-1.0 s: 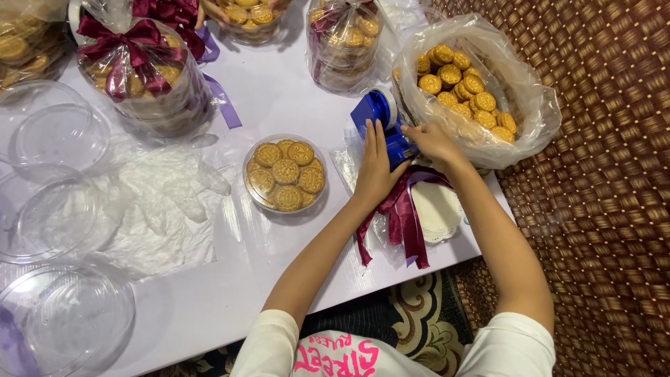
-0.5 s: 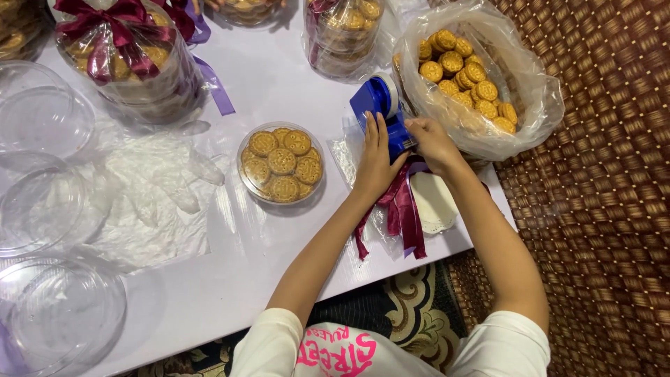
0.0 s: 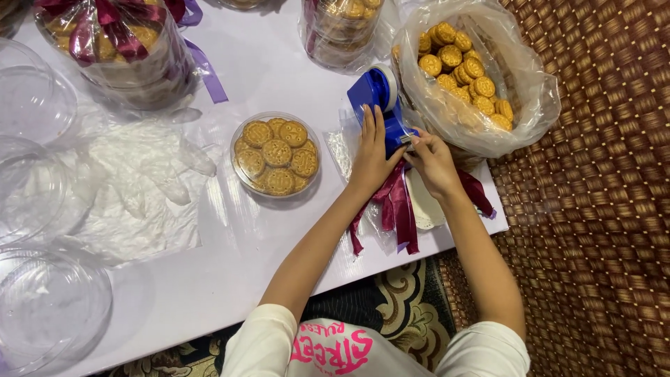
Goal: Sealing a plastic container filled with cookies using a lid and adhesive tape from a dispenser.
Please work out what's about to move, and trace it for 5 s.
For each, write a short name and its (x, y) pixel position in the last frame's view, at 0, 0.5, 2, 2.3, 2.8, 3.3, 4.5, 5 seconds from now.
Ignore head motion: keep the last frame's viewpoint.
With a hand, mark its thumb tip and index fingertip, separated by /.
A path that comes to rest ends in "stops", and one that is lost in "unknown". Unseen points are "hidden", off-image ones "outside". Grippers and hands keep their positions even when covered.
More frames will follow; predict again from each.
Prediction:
piece of clear adhesive tape: (407, 140) (410, 146) (418, 150) (402, 150) (330, 175) (294, 200) (292, 198) (288, 198)
left hand: (406, 149)/(375, 106) (406, 150)/(374, 105) (398, 157)/(367, 112) (365, 196)/(366, 156) (261, 207)/(248, 154) (251, 201)/(244, 162) (265, 203)/(257, 171) (277, 218)/(272, 170)
right hand: (416, 137)/(415, 144) (416, 149)/(413, 155) (425, 158)/(426, 159) (411, 156)/(415, 154) (337, 188)/(336, 181) (303, 212)/(297, 204) (296, 210)/(301, 185) (291, 207)/(298, 188)

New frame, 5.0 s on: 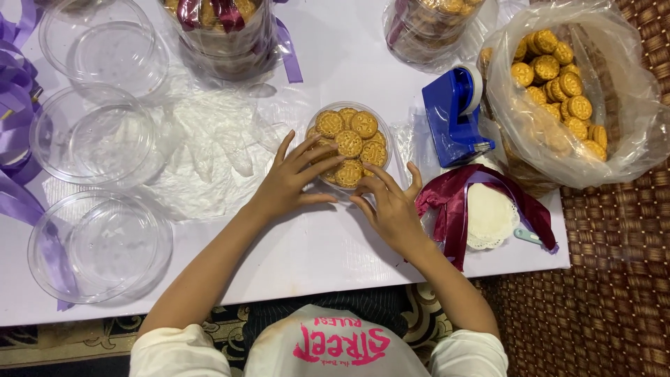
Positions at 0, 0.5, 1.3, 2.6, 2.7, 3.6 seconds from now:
round clear lidded container of cookies: (349, 147) (349, 145) (349, 145) (349, 145) (348, 145) (338, 123)
left hand: (335, 208)/(342, 160) (340, 206)/(348, 161) (340, 198)/(349, 163) (340, 199)/(350, 166) (340, 199)/(350, 166) (331, 173)/(341, 143)
right hand: (352, 200)/(363, 183) (351, 199)/(358, 189) (350, 198)/(364, 191) (354, 196)/(373, 186) (355, 194)/(376, 180) (384, 167)/(373, 143)

